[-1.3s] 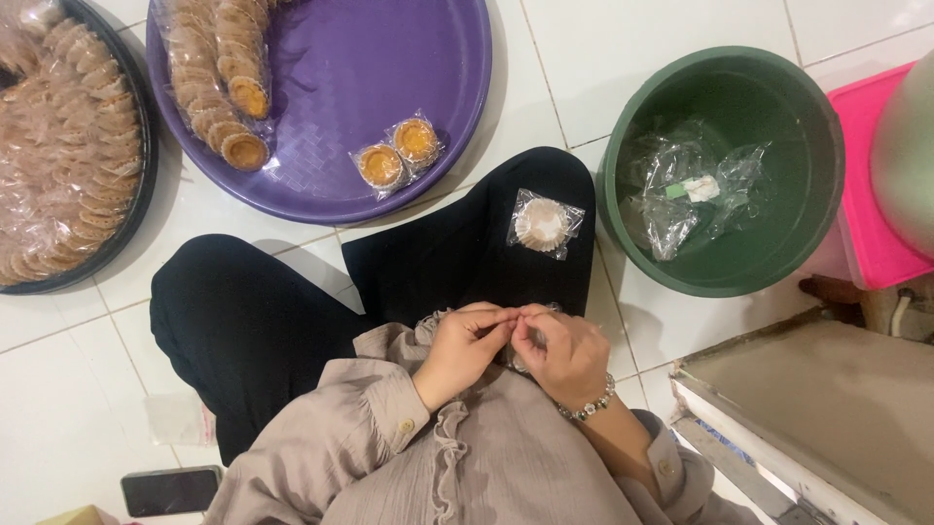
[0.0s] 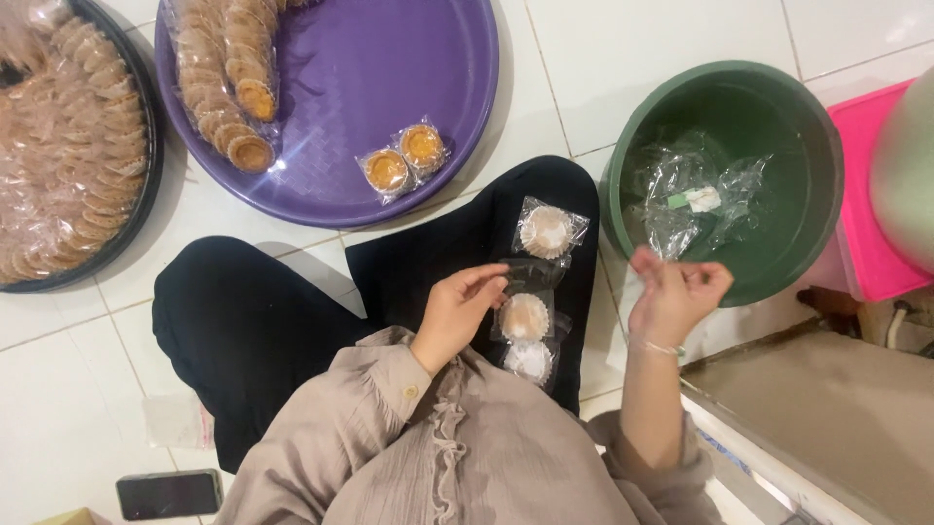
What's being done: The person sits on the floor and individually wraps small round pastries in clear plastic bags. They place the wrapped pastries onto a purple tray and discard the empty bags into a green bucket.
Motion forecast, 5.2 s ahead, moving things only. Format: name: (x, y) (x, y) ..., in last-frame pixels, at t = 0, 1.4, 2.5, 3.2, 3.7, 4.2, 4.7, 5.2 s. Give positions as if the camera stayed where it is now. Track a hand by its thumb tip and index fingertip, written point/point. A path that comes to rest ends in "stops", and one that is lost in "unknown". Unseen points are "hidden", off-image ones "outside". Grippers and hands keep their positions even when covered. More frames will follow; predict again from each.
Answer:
wrapped round pastry: (547, 230) hidden hidden hidden hidden hidden (468, 225) (451, 94)
wrapped round pastry: (524, 315) (547, 233) (552, 234) (552, 234) (552, 234) hidden hidden hidden
wrapped round pastry: (528, 362) (531, 361) (526, 338) (529, 336) (525, 335) (555, 231) hidden hidden
left hand: (497, 286)/(506, 270) (508, 340)/(509, 329) (499, 314)/(504, 295) (501, 317)/(507, 308) (508, 324)/(514, 308) (554, 234)/(533, 210) (466, 227)/(462, 202) (315, 173)/(305, 159)
right hand: (648, 268)/(694, 267) (577, 228)/(588, 222) (624, 310)/(657, 295) (559, 321)/(573, 295) (561, 324)/(560, 313) (593, 225)/(593, 218) (481, 259)/(484, 226) (461, 105)/(452, 77)

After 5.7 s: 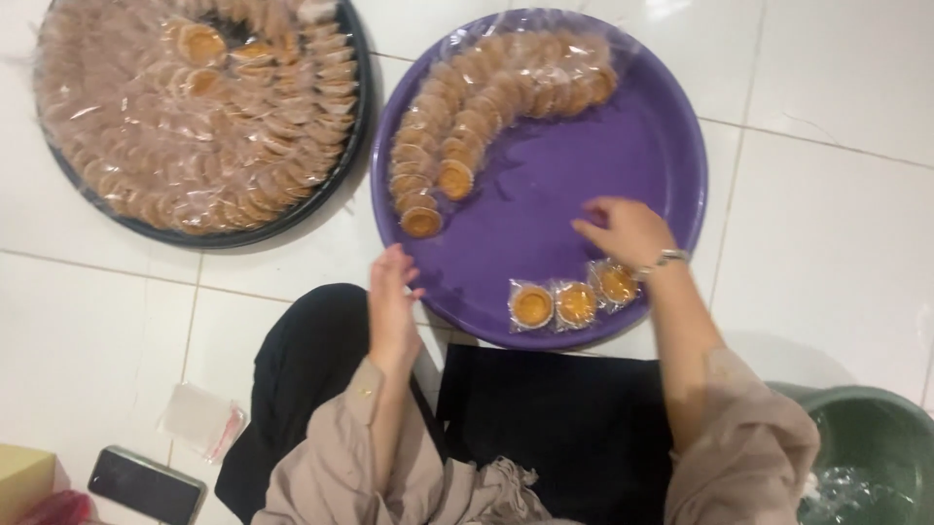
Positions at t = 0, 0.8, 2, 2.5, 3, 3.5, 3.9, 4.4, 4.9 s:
wrapped round pastry: (455, 179) (537, 319) outside outside outside outside (634, 524) (656, 488) (673, 482)
left hand: (392, 252)/(397, 246) (557, 351)/(541, 288) outside/(645, 513) (634, 518)/(643, 502) (640, 505)/(647, 499) (637, 518)/(643, 495) (621, 488)/(633, 498) (616, 508)/(617, 479) outside
right hand: (568, 231)/(583, 213) (542, 320)/(537, 314) outside outside (677, 504)/(689, 518) outside (665, 516)/(670, 518) (681, 503)/(684, 496) outside

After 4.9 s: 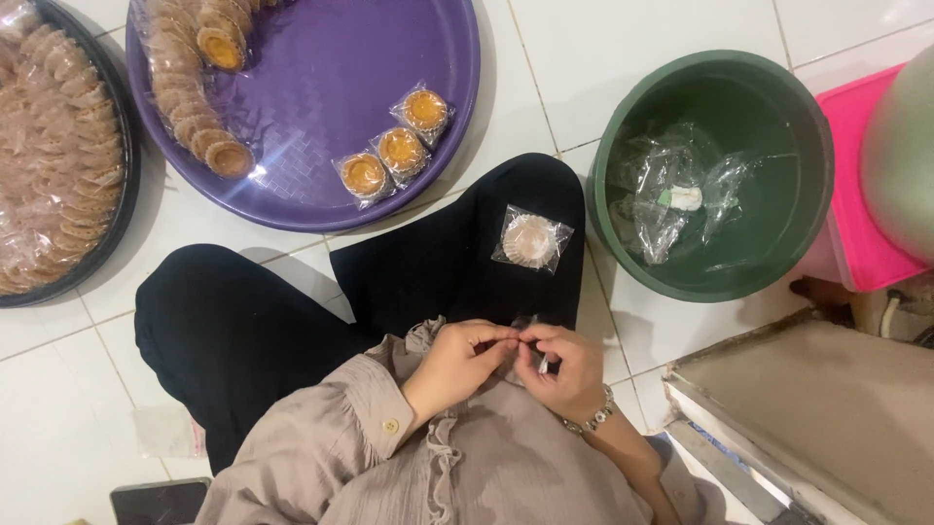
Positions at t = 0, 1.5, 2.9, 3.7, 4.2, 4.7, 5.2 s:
wrapped round pastry: (530, 239) (530, 239) hidden hidden hidden hidden (504, 238)
wrapped round pastry: (522, 357) (518, 322) (533, 241) (533, 241) (533, 241) hidden hidden
wrapped round pastry: hidden (513, 364) (510, 359) (510, 336) (510, 334) (535, 240) hidden
left hand: (510, 345)/(521, 336) (489, 313)/(498, 301) (503, 333)/(515, 324) (487, 317)/(492, 307) (479, 319)/(493, 315) (531, 237)/(509, 207) (481, 236)/(487, 215)
right hand: (519, 345)/(536, 348) (555, 313)/(550, 301) (535, 316)/(551, 330) (546, 326)/(558, 301) (565, 326)/(552, 320) (567, 230)/(573, 223) (507, 284)/(502, 258)

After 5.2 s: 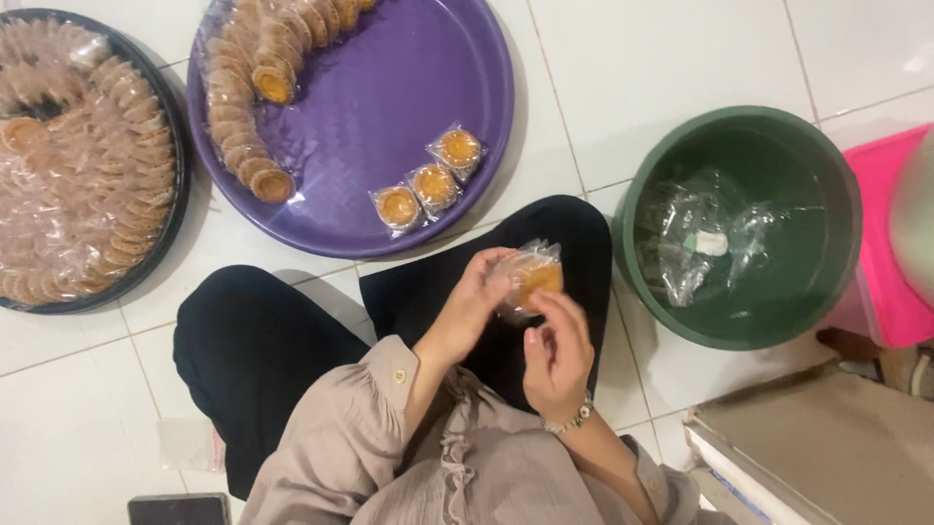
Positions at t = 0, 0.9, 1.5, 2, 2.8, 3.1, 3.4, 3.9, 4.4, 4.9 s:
wrapped round pastry: (534, 280) (480, 105) (471, 116) stops
wrapped round pastry: (273, 85) (273, 85) (273, 85) (314, 166) (497, 305) (524, 326) (529, 344) (541, 346) (533, 346) (539, 333)
wrapped round pastry: hidden hidden hidden hidden hidden hidden (557, 374) (533, 409) stops
left hand: (512, 276)/(516, 254) (303, 213)/(314, 198) (332, 222)/(343, 214) (355, 208)/(280, 184) (501, 324)/(491, 281) (528, 347)/(521, 299) (531, 353)/(540, 326) (530, 332)/(530, 317) (526, 306)/(533, 296) (512, 311)/(515, 292)
right hand: (536, 325)/(532, 299) (482, 113)/(481, 102) (270, 57)/(279, 2) (318, 134)/(325, 139) (712, 236)/(706, 223) (684, 302)/(679, 263) (563, 387)/(561, 344) (551, 412)/(557, 390) (531, 301)/(530, 299) (607, 317)/(622, 305)

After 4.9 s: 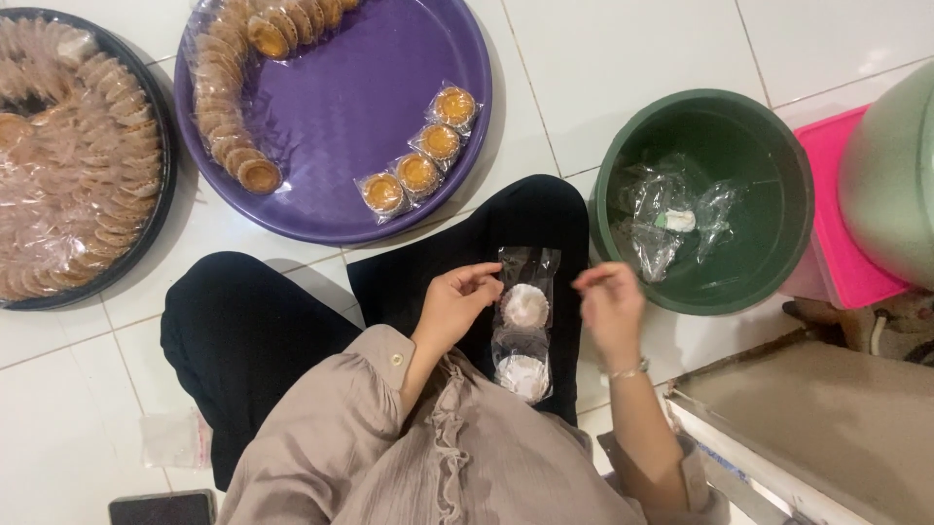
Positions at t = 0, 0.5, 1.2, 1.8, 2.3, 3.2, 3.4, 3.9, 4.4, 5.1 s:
wrapped round pastry: (524, 305) (522, 304) (536, 253) (536, 253) (536, 253) (536, 253) (536, 253) hidden hidden hidden
wrapped round pastry: (522, 375) (522, 375) (523, 372) (516, 359) (525, 343) (520, 330) (522, 319) (541, 258) stops
wrapped round pastry: hidden hidden hidden hidden (517, 374) (517, 374) (517, 374) (511, 362) (517, 351) (517, 346)
left hand: (497, 285)/(500, 268) (492, 284)/(504, 285) (517, 364)/(505, 357) (504, 341)/(516, 332) (497, 318)/(499, 302) (501, 325)/(503, 311) (485, 323)/(488, 309) (493, 342)/(502, 333) (493, 326)/(503, 316) (486, 324)/(500, 324)
right hand: (588, 289)/(601, 276) (554, 291)/(550, 290) (570, 272)/(577, 267) (515, 331)/(517, 334) (603, 320)/(621, 300) (553, 324)/(552, 311) (551, 310)/(550, 304) (522, 332)/(524, 328) (598, 296)/(620, 290) (548, 334)/(546, 332)

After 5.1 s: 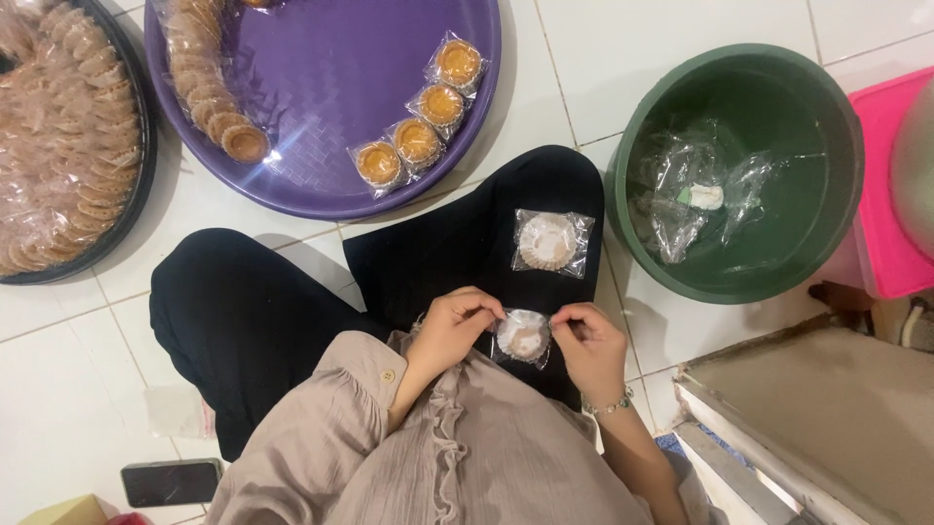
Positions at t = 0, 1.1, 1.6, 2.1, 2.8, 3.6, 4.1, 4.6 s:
wrapped round pastry: hidden hidden (466, 237) outside (457, 16) stops
wrapped round pastry: (522, 334) (554, 244) hidden hidden hidden hidden hidden hidden
wrapped round pastry: outside outside outside outside outside (277, 54) (435, 220) (508, 272)
left hand: (490, 310)/(504, 312) (543, 236)/(540, 223) (458, 233)/(453, 209) (374, 179)/(382, 163) (384, 190)/(393, 175) (364, 182)/(312, 162) (468, 227)/(429, 197) (505, 279)/(500, 239)
right hand: (556, 321)/(553, 319) (593, 248)/(585, 226) (461, 264)/(506, 203) outside (408, 3)/outside (296, 30)/(315, 41) (781, 138)/(715, 131) (698, 234)/(700, 197)

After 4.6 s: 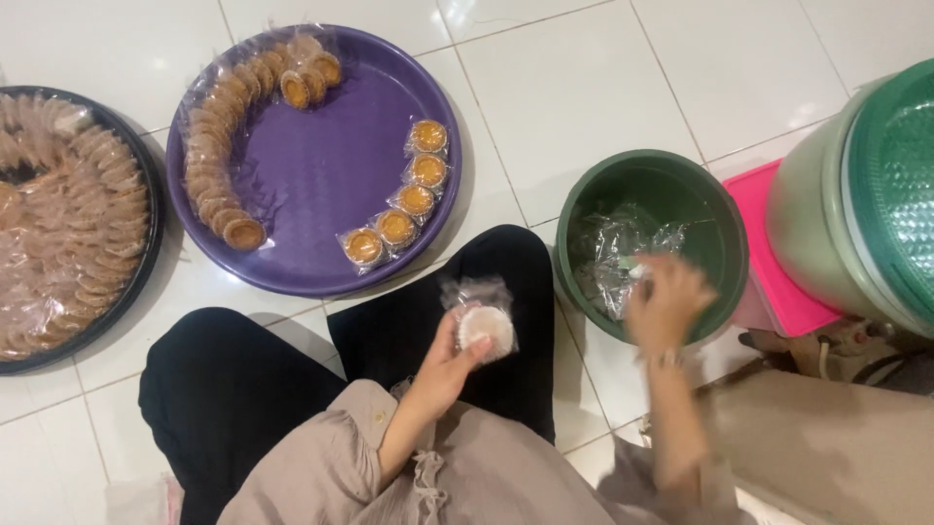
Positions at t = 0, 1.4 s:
wrapped round pastry: (483, 328) (501, 354)
left hand: (481, 334)/(474, 301) (490, 318)/(497, 312)
right hand: (637, 292)/(633, 261) (508, 303)/(507, 298)

